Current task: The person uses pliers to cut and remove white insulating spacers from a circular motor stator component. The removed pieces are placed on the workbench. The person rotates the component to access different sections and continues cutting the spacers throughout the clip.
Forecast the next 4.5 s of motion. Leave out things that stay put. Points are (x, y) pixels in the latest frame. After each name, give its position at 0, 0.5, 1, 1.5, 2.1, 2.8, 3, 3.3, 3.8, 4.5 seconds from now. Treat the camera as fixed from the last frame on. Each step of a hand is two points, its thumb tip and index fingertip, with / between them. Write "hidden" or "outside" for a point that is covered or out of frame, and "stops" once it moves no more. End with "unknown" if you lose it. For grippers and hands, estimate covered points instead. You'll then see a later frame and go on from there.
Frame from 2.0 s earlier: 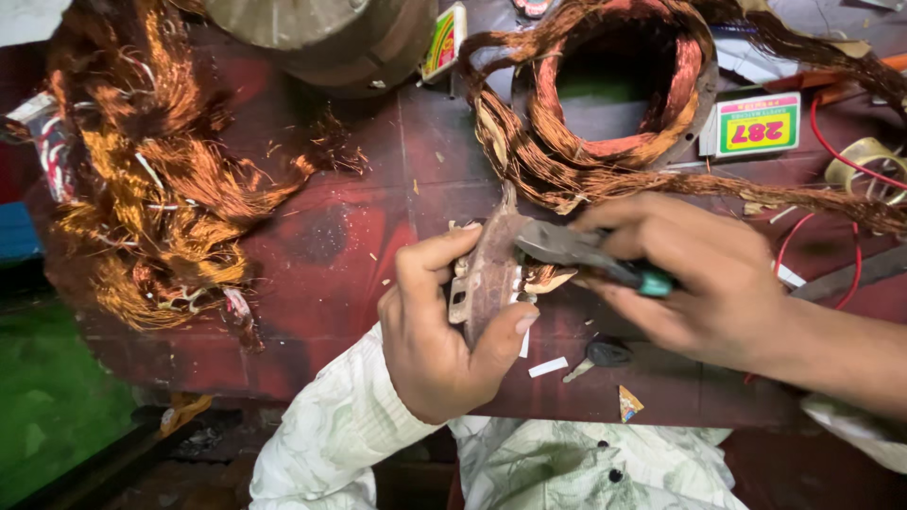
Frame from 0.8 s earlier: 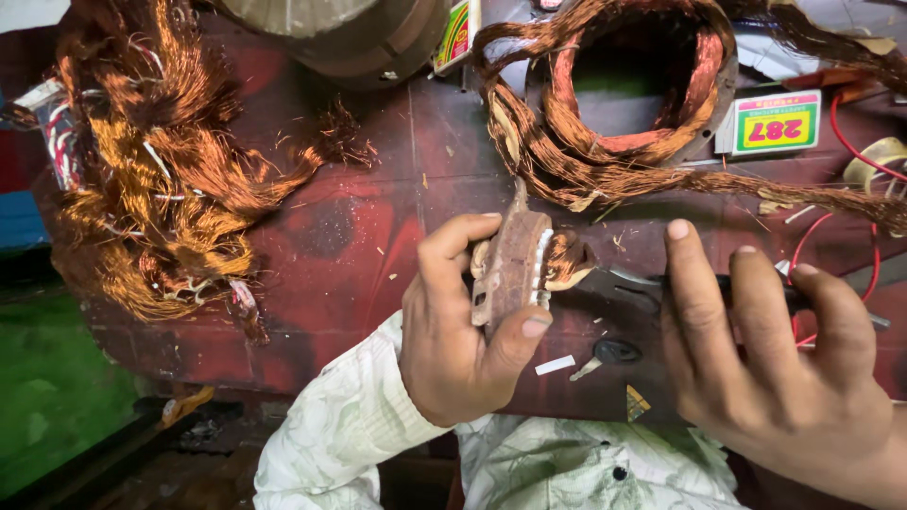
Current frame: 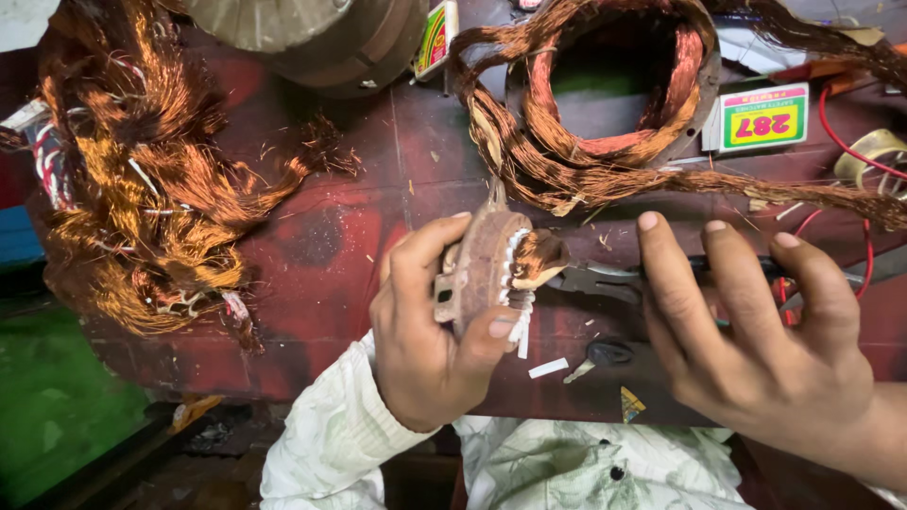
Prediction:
rusty circular motor stator: (493, 269) (489, 271) (497, 276) (501, 279) (492, 266) (484, 273) (472, 268) (476, 268) (489, 272) (482, 269)
cutting pliers with green and black handles: (641, 280) (636, 281) (636, 289) (636, 285) (638, 273) (634, 279) (624, 291) (626, 289) (643, 292) (606, 314)
left hand: (510, 312)/(446, 223) (516, 307)/(441, 220) (538, 317)/(450, 237) (539, 324)/(451, 244) (519, 302)/(439, 223) (509, 309)/(441, 229) (486, 291)/(430, 222) (489, 299)/(430, 228) (506, 310)/(440, 238) (506, 305)/(436, 232)
right hand: (666, 291)/(692, 261) (667, 290)/(690, 256) (665, 296)/(688, 255) (665, 298)/(683, 256) (673, 278)/(706, 255) (670, 288)/(672, 254) (663, 297)/(656, 263) (670, 300)/(664, 267) (704, 299)/(682, 261) (638, 328)/(613, 286)

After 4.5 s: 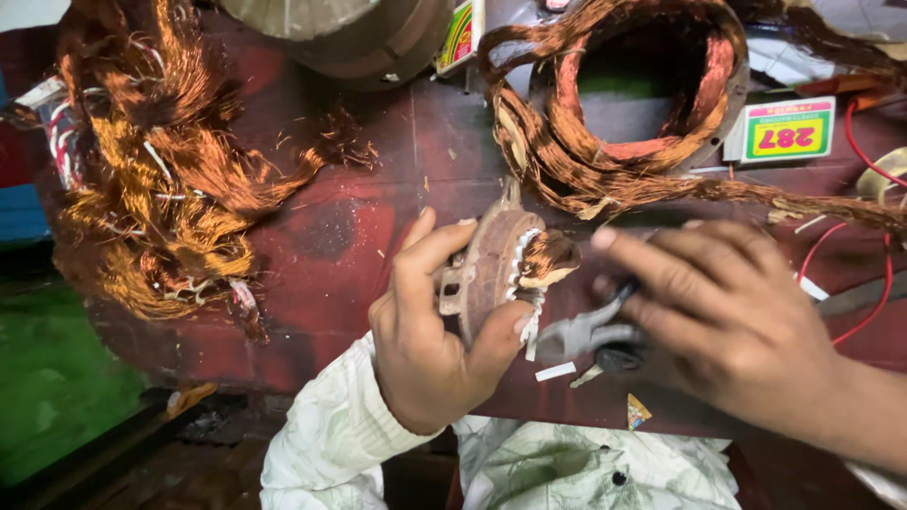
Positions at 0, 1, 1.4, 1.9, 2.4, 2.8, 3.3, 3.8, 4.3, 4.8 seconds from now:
rusty circular motor stator: (505, 269) (504, 276) (512, 271) (519, 279) (530, 275) (521, 275) (513, 271) (511, 278) (514, 277) (505, 275)
cutting pliers with green and black handles: (622, 320) (622, 358) (660, 290) (659, 288) (662, 294) (662, 285) (650, 285) (663, 287) (657, 287) (653, 280)
left hand: (527, 307)/(460, 229) (518, 301)/(455, 224) (519, 300)/(464, 214) (532, 314)/(475, 220) (555, 319)/(493, 227) (533, 308)/(482, 213) (521, 303)/(476, 209) (527, 312)/(473, 225) (536, 314)/(472, 223) (517, 312)/(462, 215)
right hand: (654, 336)/(631, 292) (665, 364)/(639, 319) (704, 307)/(709, 258) (705, 302)/(737, 273) (691, 305)/(736, 269) (696, 290)/(736, 265) (681, 323)/(675, 283) (698, 305)/(692, 256) (688, 290)/(714, 264) (691, 290)/(700, 270)

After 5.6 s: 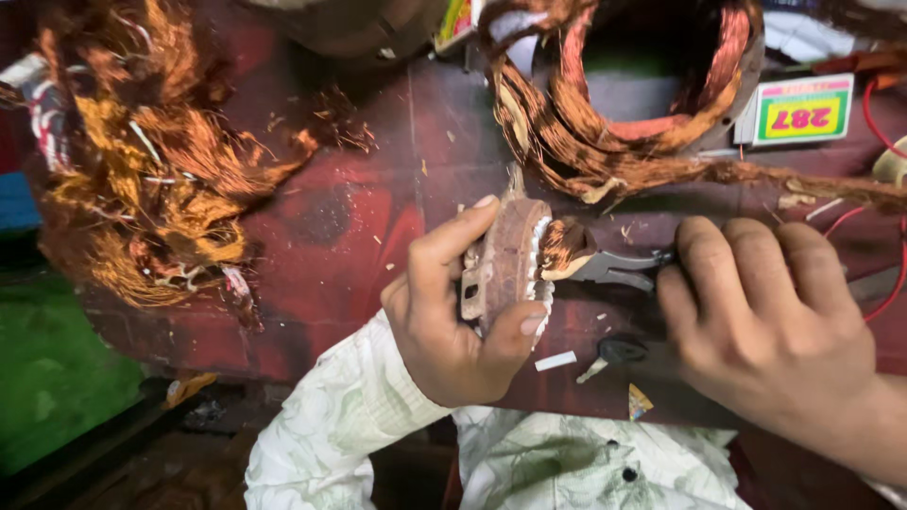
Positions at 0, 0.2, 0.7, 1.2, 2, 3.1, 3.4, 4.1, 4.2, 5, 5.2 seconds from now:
rusty circular motor stator: (516, 262) (514, 262) (515, 264) (518, 269) (518, 269) (511, 281) (521, 280) (507, 273) (509, 275) (513, 273) (517, 276)
cutting pliers with green and black handles: (653, 269) (651, 269) (647, 270) (651, 271) (655, 276) (638, 293) (625, 298) (641, 314) (642, 315) (611, 285) (571, 300)
left hand: (535, 307)/(469, 210) (535, 304)/(471, 211) (533, 304)/(474, 205) (540, 306)/(478, 221) (530, 300)/(481, 217) (531, 319)/(494, 243) (550, 328)/(511, 251) (527, 325)/(461, 226) (530, 327)/(466, 224) (529, 313)/(483, 225) (532, 316)/(480, 235)
right hand: (688, 277)/(701, 257) (691, 285)/(698, 257) (683, 312)/(670, 277) (686, 311)/(661, 264) (695, 315)/(668, 272) (671, 319)/(663, 288) (652, 322)/(640, 289) (696, 338)/(663, 289) (705, 341)/(662, 290) (663, 346)/(643, 298) (603, 332)/(575, 293)

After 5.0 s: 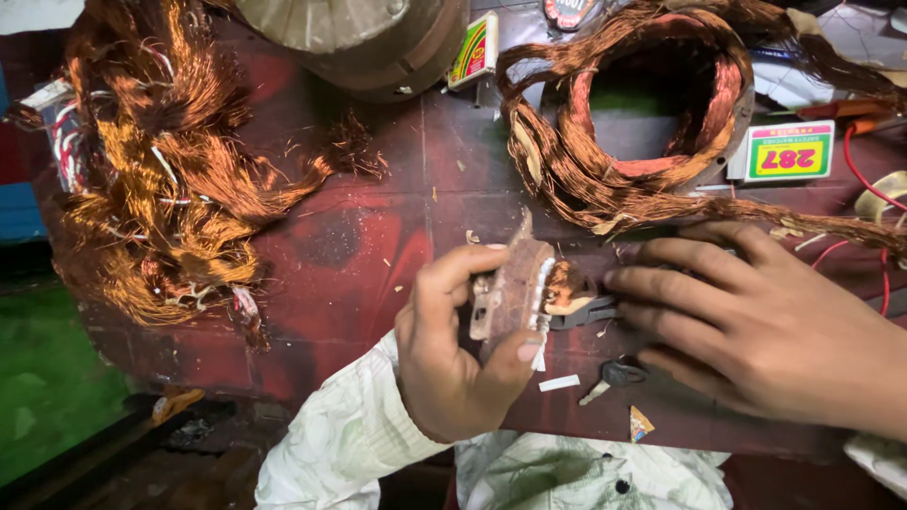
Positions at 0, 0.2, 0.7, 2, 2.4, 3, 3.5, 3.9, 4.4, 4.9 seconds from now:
rusty circular motor stator: (520, 295) (523, 297) (521, 298) (526, 286) (511, 279) (491, 273) (496, 271) (505, 279) (506, 280) (513, 284)
cutting pliers with green and black handles: (609, 305) (573, 322) (573, 322) (573, 322) (573, 322) (573, 322) (573, 322) (573, 322) (573, 322) (583, 316)
left hand: (536, 334)/(490, 248) (537, 336)/(487, 257) (538, 331)/(493, 259) (539, 342)/(497, 234) (498, 307)/(484, 217) (482, 300)/(464, 214) (489, 292)/(466, 209) (498, 294)/(478, 212) (502, 309)/(473, 222) (509, 312)/(477, 224)
right hand: (659, 364)/(640, 317) (603, 351)/(578, 314) (550, 325)/(572, 322) (595, 272)/(574, 244) (577, 281)/(575, 248) (620, 270)/(559, 262) (622, 262)/(574, 244) (616, 280)/(609, 269) (610, 298)/(568, 277) (588, 313)/(578, 293)

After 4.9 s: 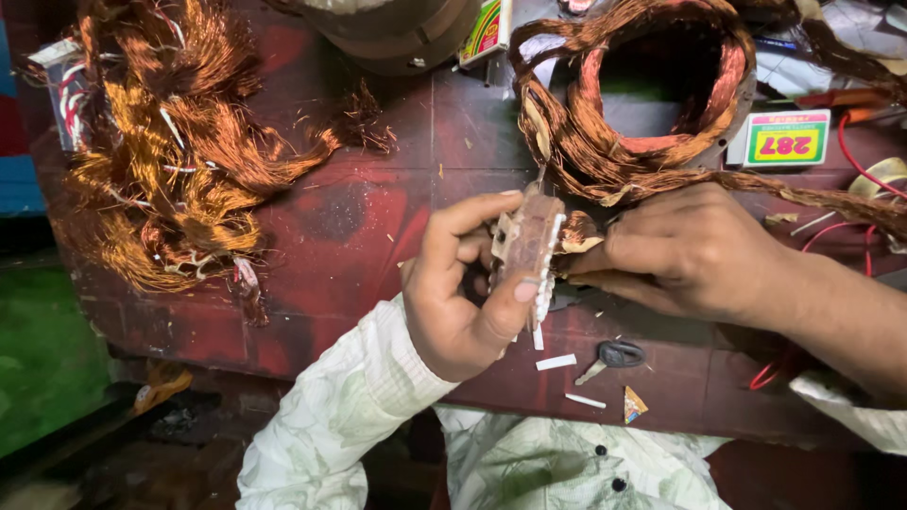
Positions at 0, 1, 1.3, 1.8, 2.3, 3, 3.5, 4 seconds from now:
rusty circular motor stator: (530, 252) (521, 242) (517, 244) (526, 242) (506, 261) (530, 281) (516, 266) (528, 271)
cutting pliers with green and black handles: (593, 289) (611, 281) (622, 293) (702, 303) (629, 286) (652, 264) (670, 239) (675, 245)
left hand: (526, 278)/(497, 195) (490, 254)/(464, 165) (503, 258)/(463, 161) (514, 266)/(532, 149) (503, 286)/(497, 206) (560, 335)/(524, 255) (505, 256)/(499, 210) (516, 251)/(516, 210)
right hand: (595, 290)/(587, 269) (637, 329)/(650, 272) (645, 322)/(646, 284) (696, 325)/(712, 290) (670, 315)/(655, 267) (657, 304)/(666, 245) (661, 285)/(631, 221) (694, 244)/(622, 228)

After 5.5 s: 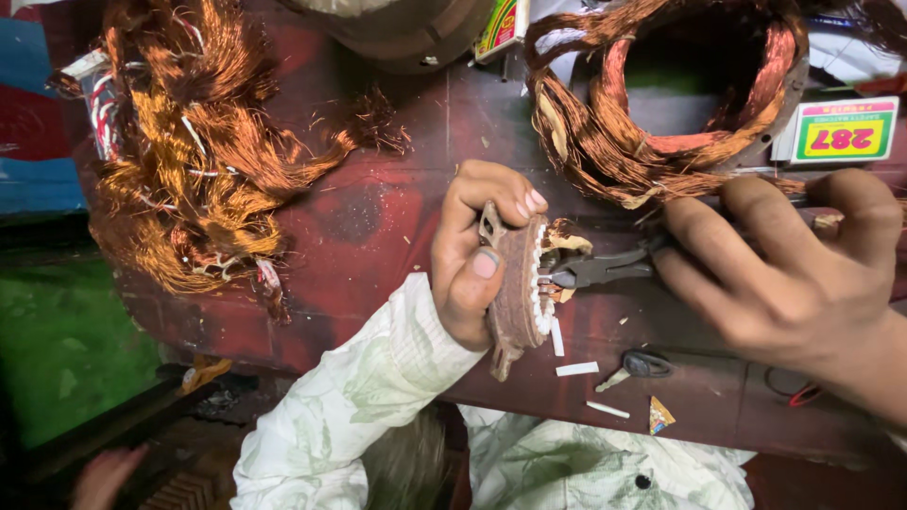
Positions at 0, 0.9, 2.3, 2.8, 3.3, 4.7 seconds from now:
rusty circular motor stator: (519, 283) (517, 283) (525, 285) (526, 281) (533, 280) (487, 249)
cutting pliers with green and black handles: (649, 261) (646, 265) (659, 278) (641, 274) (635, 283) (656, 320)
left hand: (494, 258)/(512, 225) (494, 257)/(509, 227) (498, 259)/(522, 228) (502, 252)/(523, 221) (507, 249)/(526, 219) (403, 178)/(424, 136)
right hand: (687, 248)/(681, 236) (685, 283)/(673, 257) (695, 311)/(687, 257) (683, 308)/(670, 258) (672, 303)/(658, 264) (705, 308)/(674, 294)

